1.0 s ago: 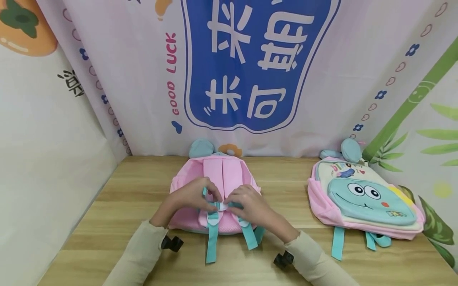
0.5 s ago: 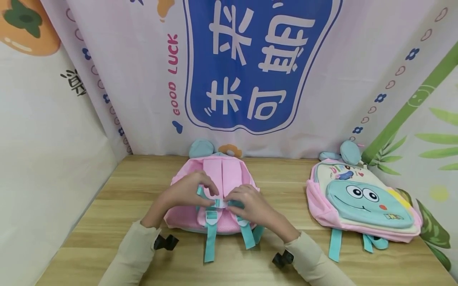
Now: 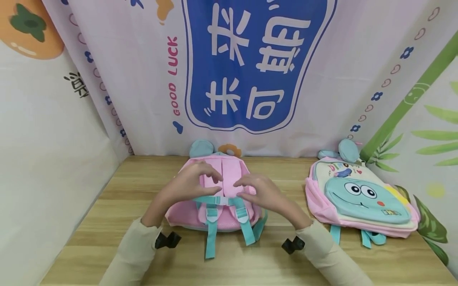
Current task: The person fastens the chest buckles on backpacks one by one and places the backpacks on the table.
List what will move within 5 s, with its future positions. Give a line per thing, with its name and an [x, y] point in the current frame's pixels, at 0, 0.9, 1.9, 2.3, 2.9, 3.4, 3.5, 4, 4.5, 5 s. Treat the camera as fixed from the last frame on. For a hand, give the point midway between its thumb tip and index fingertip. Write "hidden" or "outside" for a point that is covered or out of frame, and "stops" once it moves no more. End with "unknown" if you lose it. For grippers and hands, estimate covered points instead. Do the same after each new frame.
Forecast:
pink backpack with teal cartoon face: [360, 198] [360, 198] [358, 196] [359, 196] [356, 197] [349, 197] [347, 197] [340, 196] [335, 195] [335, 192]
left hand: [215, 186] [292, 179] [324, 199] [322, 203] [318, 206] [311, 211] [309, 211] [304, 212] [301, 212] [298, 210]
right hand: [230, 191] [333, 163] [382, 199] [384, 202] [383, 203] [374, 201] [374, 202] [374, 204] [367, 200] [368, 189]

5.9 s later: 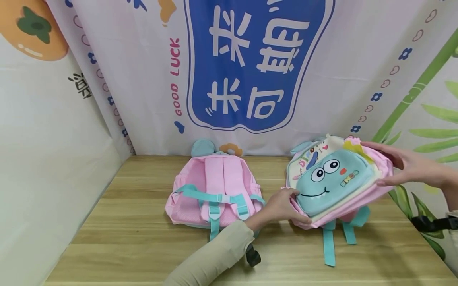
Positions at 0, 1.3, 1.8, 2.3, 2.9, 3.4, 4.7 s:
pink backpack with teal cartoon face: [336, 180] [323, 175] [315, 175] [309, 175] [302, 176] [298, 177] [293, 182]
left hand: [299, 206] [307, 213] [300, 208] [284, 165] [281, 146] [275, 148] [259, 162]
right hand: [363, 162] [319, 150] [306, 150] [295, 151] [286, 152] [290, 157] [310, 198]

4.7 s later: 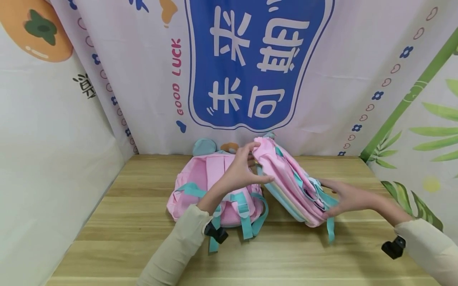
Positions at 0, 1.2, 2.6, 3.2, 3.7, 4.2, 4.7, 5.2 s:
pink backpack with teal cartoon face: [293, 180] [302, 188] stops
left hand: [259, 161] [267, 196] [261, 195] [263, 191] [290, 183] [309, 190] [316, 192] [309, 197]
right hand: [310, 196] [331, 199] [326, 201] stops

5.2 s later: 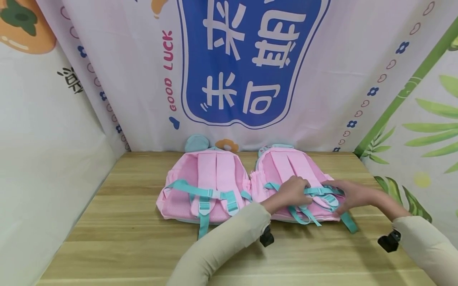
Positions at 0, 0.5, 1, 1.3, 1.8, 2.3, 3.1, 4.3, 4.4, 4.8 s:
left hand: [304, 194] [303, 195] [303, 193] [302, 190] [293, 183] [287, 186] [283, 187] [288, 185] stops
right hand: [320, 198] [319, 199] [320, 200] [319, 199] [319, 200] [320, 199] [307, 192] [302, 195] [302, 194] [306, 191]

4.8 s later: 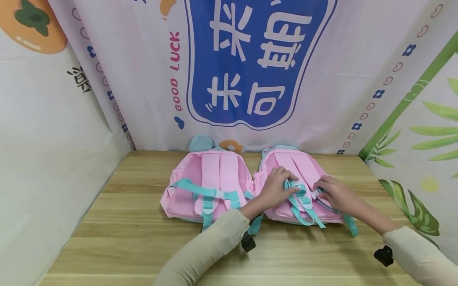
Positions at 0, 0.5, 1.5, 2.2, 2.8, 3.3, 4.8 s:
left hand: [292, 185] [295, 185] [297, 182] [300, 183] stops
right hand: [310, 192] [313, 185] stops

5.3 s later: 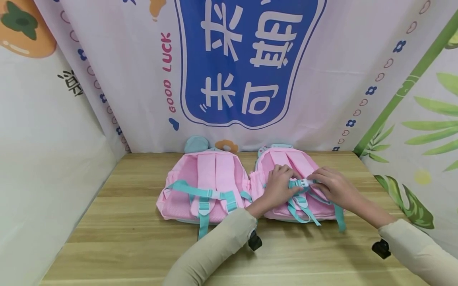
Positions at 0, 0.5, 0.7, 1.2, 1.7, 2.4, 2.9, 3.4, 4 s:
left hand: [295, 184] [295, 185] [295, 185] [295, 186] [295, 187] [296, 188] [295, 188] [296, 189] [296, 194]

